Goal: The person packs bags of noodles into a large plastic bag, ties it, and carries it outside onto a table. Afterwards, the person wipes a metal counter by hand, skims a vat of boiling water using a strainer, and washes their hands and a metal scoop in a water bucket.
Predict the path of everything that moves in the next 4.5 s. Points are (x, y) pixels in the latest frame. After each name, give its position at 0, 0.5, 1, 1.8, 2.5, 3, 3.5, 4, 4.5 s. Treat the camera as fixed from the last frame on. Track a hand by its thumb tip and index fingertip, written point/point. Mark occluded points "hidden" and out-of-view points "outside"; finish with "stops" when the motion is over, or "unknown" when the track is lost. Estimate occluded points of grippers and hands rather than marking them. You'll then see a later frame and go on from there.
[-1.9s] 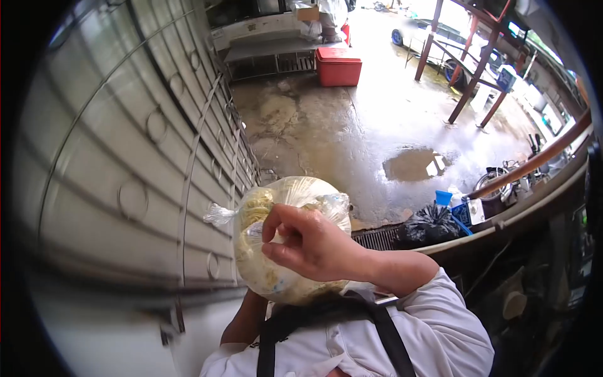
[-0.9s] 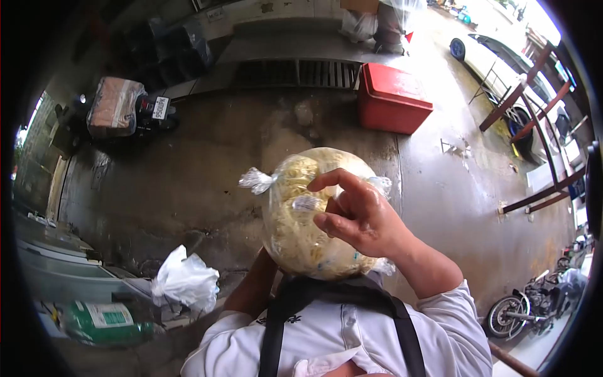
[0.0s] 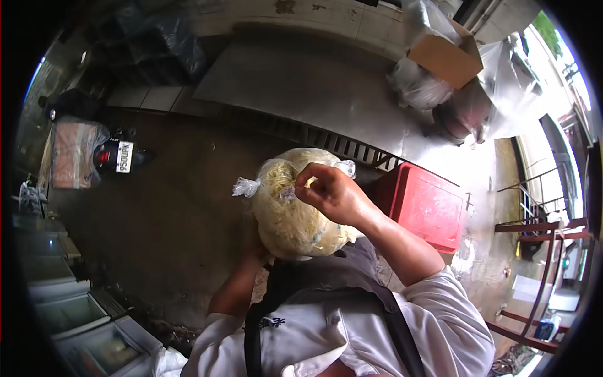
knotted clear plastic bag of noodles: (303, 205) (347, 84) (375, 69) hidden hidden hidden hidden hidden hidden
left hand: (270, 219)/(277, 206) (324, 105)/(331, 109) (298, 121)/(294, 128) (291, 370)/(285, 361) outside outside outside unknown
right hand: (301, 192)/(303, 189) (357, 59)/(354, 56) (389, 63)/(389, 63) (289, 365)/(283, 366) outside outside unknown

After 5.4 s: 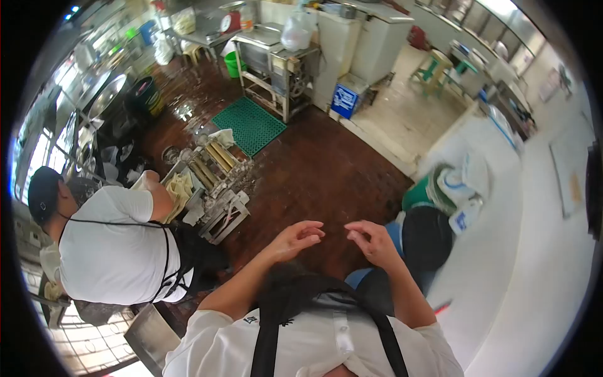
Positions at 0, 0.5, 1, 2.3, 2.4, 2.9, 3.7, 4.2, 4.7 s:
translucent white plastic bag of noodles: (184, 21) (184, 21) (184, 21) (184, 21) (184, 21) (184, 21) (179, 18) (177, 21) (167, 26)
left hand: (317, 238)/(321, 226) (279, 94)/(281, 93) (238, 63)/(237, 64) (162, 46)/(161, 48) (159, 45)/(159, 47) (160, 31)/(161, 31) (177, 23)/(179, 26) (182, 20)/(183, 22) (175, 21)/(175, 25)
right hand: (352, 235)/(349, 228) (315, 101)/(312, 101) (253, 45)/(250, 47) (170, 26)/(169, 28) (169, 26)/(169, 27) (177, 13)/(179, 16) (179, 11)/(179, 12) (172, 6)/(171, 7) (163, 10)/(162, 12)

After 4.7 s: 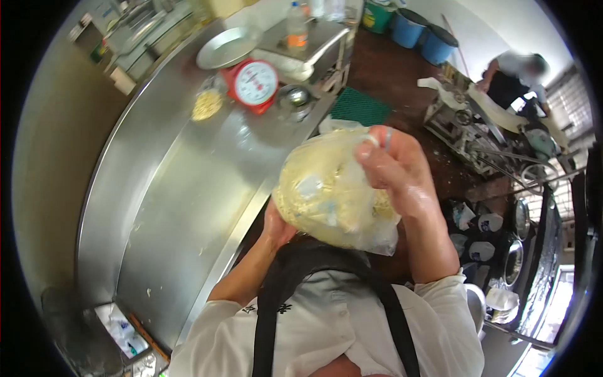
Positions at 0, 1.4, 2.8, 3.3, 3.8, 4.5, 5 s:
translucent white plastic bag of noodles: (336, 190) outside (487, 19) (514, 42) (539, 73) (563, 116) (570, 150)
left hand: (281, 185)/(304, 176) outside (477, 17)/(480, 22) (505, 40)/(507, 45) (533, 72)/(534, 77) (555, 117)/(556, 118) (565, 150)/(564, 152)
right hand: (356, 147)/(366, 162) outside (490, 13)/(490, 16) (514, 36)/(515, 40) (540, 68)/(540, 71) (565, 114)/(565, 116) (571, 147)/(570, 149)

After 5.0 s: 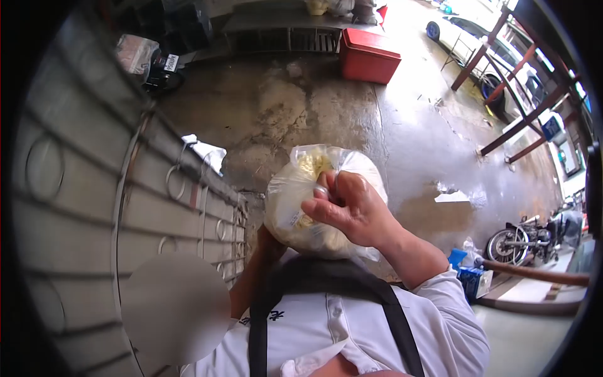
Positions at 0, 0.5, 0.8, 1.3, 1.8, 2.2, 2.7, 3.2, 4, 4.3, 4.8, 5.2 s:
translucent white plastic bag of noodles: (325, 201) (324, 53) (325, 23) (304, 10) (300, 1) outside (296, 5) stops
left hand: (293, 218)/(294, 201) (307, 57)/(304, 51) (309, 16)/(310, 18) (291, 7)/(294, 9) outside outside (292, 2)/(290, 9) (295, 2)/(292, 8) (308, 33)/(306, 44) (343, 62)/(344, 77) (308, 187)/(301, 206) (259, 309)/(254, 313)
right hand: (302, 206)/(331, 209) (319, 0)/(330, 6) outside outside outside outside outside outside/(294, 1) (291, 32)/(288, 38) (311, 56)/(313, 64) (277, 169)/(275, 181) (252, 293)/(251, 300)

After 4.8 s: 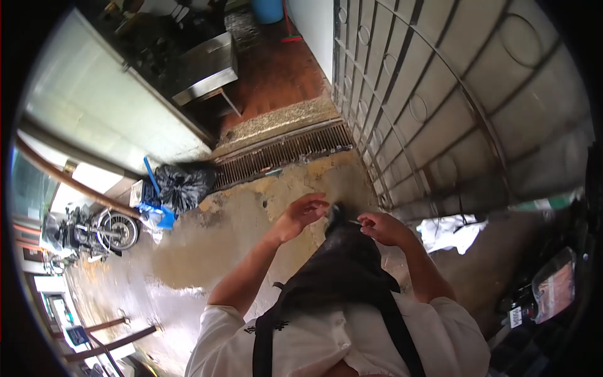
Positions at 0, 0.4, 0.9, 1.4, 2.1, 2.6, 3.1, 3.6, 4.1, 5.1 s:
left hand: (322, 211)/(324, 196) (327, 97)/(331, 96) (341, 83)/(351, 91) (357, 146)/(372, 155) (352, 203)/(369, 202) (357, 213)/(373, 210) (358, 224)/(374, 219) (354, 226)/(370, 218) (335, 254)/(357, 261) (357, 325)/(349, 343)
right hand: (361, 231)/(359, 221) (340, 112)/(339, 109) (354, 133)/(362, 133) (338, 181)/(357, 181) (359, 239)/(372, 230) (360, 245)/(368, 238) (363, 254)/(372, 247) (357, 253)/(365, 247) (357, 253)/(364, 246) (351, 249)/(358, 243)

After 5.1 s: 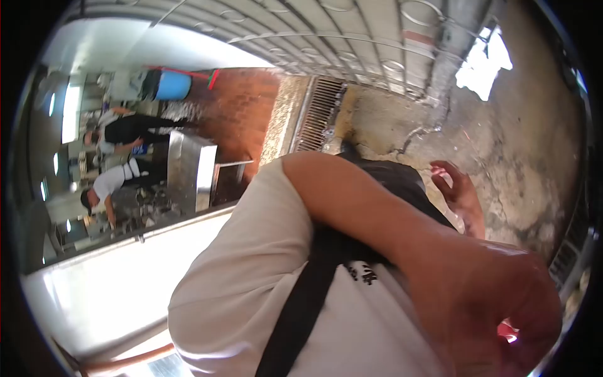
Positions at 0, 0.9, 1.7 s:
left hand: outside (417, 123)/(425, 107) (470, 73)/(475, 37)
right hand: (432, 176)/(433, 164) (436, 141)/(436, 130) (496, 93)/(494, 82)

